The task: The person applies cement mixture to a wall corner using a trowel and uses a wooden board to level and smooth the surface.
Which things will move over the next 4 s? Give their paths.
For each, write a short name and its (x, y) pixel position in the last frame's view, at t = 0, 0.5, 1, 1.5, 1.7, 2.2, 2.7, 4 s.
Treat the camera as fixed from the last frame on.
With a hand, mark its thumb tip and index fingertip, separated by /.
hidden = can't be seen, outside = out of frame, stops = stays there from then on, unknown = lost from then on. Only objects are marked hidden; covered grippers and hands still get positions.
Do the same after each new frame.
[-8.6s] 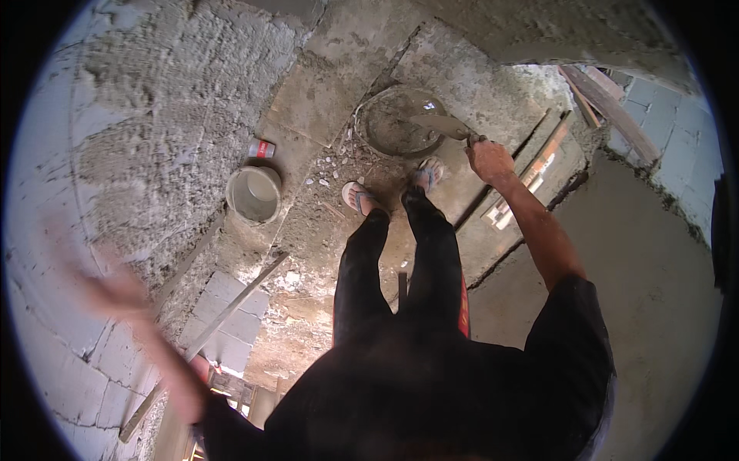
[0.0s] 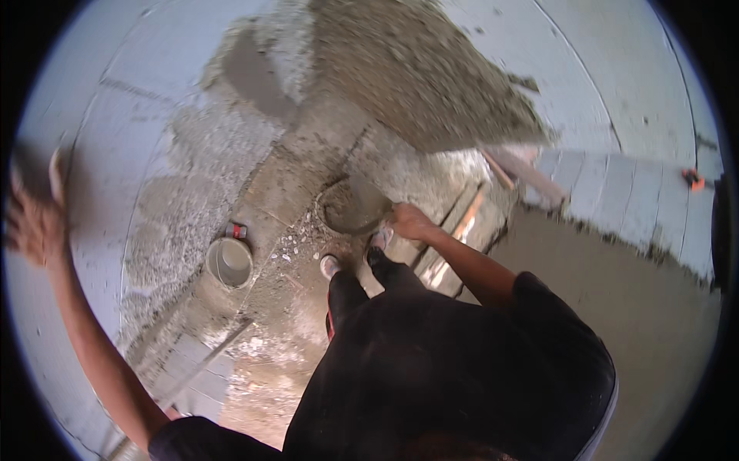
steel trowel with wooden handle: (372, 201) (346, 202) (346, 202) (346, 202) (346, 202) (352, 212) (365, 223) (467, 227)
right hand: (387, 219)/(395, 209) (377, 257)/(382, 246) (446, 309)/(444, 309) (395, 235)/(397, 228) (349, 210)/(352, 204) (358, 229)/(367, 226) (375, 224)/(380, 221) (478, 249)/(484, 247)

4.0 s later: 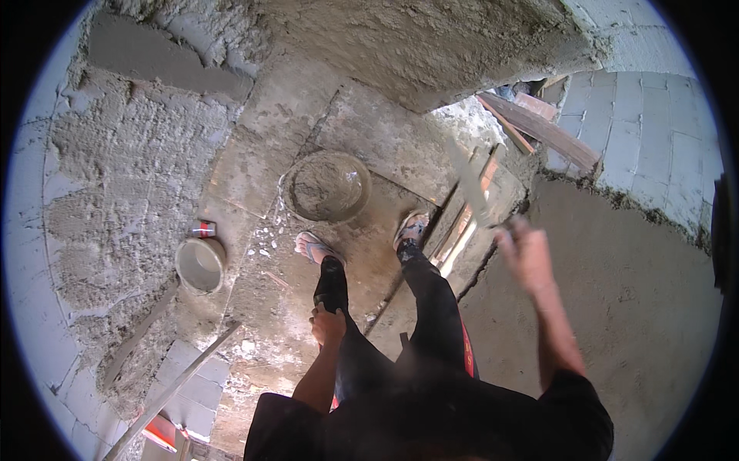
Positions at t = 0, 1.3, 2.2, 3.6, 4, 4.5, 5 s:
steel trowel with wooden handle: (477, 198) (317, 210) stops
long reddish wooden board: (466, 214) (481, 188) (571, 6) outside outside outside outside
left hand: (338, 311)/(319, 304) (412, 193)/(403, 180) (517, 134)/(510, 103) outside outside outside outside
right hand: (495, 231)/(504, 227) (469, 197)/(482, 201) (545, 55)/(607, 59) unknown

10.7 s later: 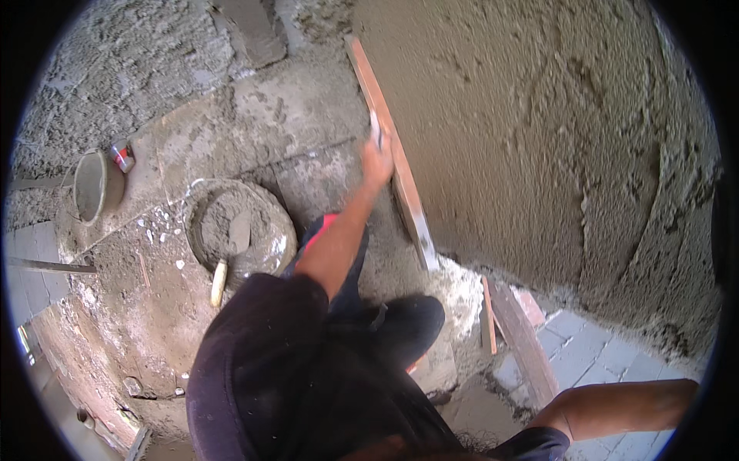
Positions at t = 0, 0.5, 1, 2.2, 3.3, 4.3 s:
long reddish wooden board: (393, 150) (393, 142) (554, 106) (75, 279) hidden (99, 201)
long white plastering float: hidden hidden hidden hidden (373, 364) (555, 175)
left hand: (381, 128)/(364, 111) (378, 110)/(363, 95) (532, 3)/outside (95, 272)/(77, 284) (330, 283)/(343, 249) (472, 273)/(452, 207)

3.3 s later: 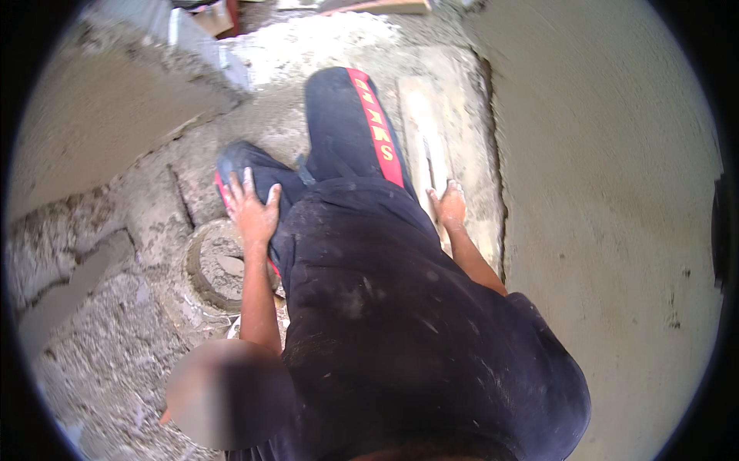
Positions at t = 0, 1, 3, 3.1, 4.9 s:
long white plastering float: (431, 159) (80, 61) hidden (42, 127) (68, 114)
left hand: (279, 188)/(247, 169) (150, 92)/(135, 107) (51, 124)/(38, 152) (49, 131)/(39, 157) (47, 131)/(61, 128)

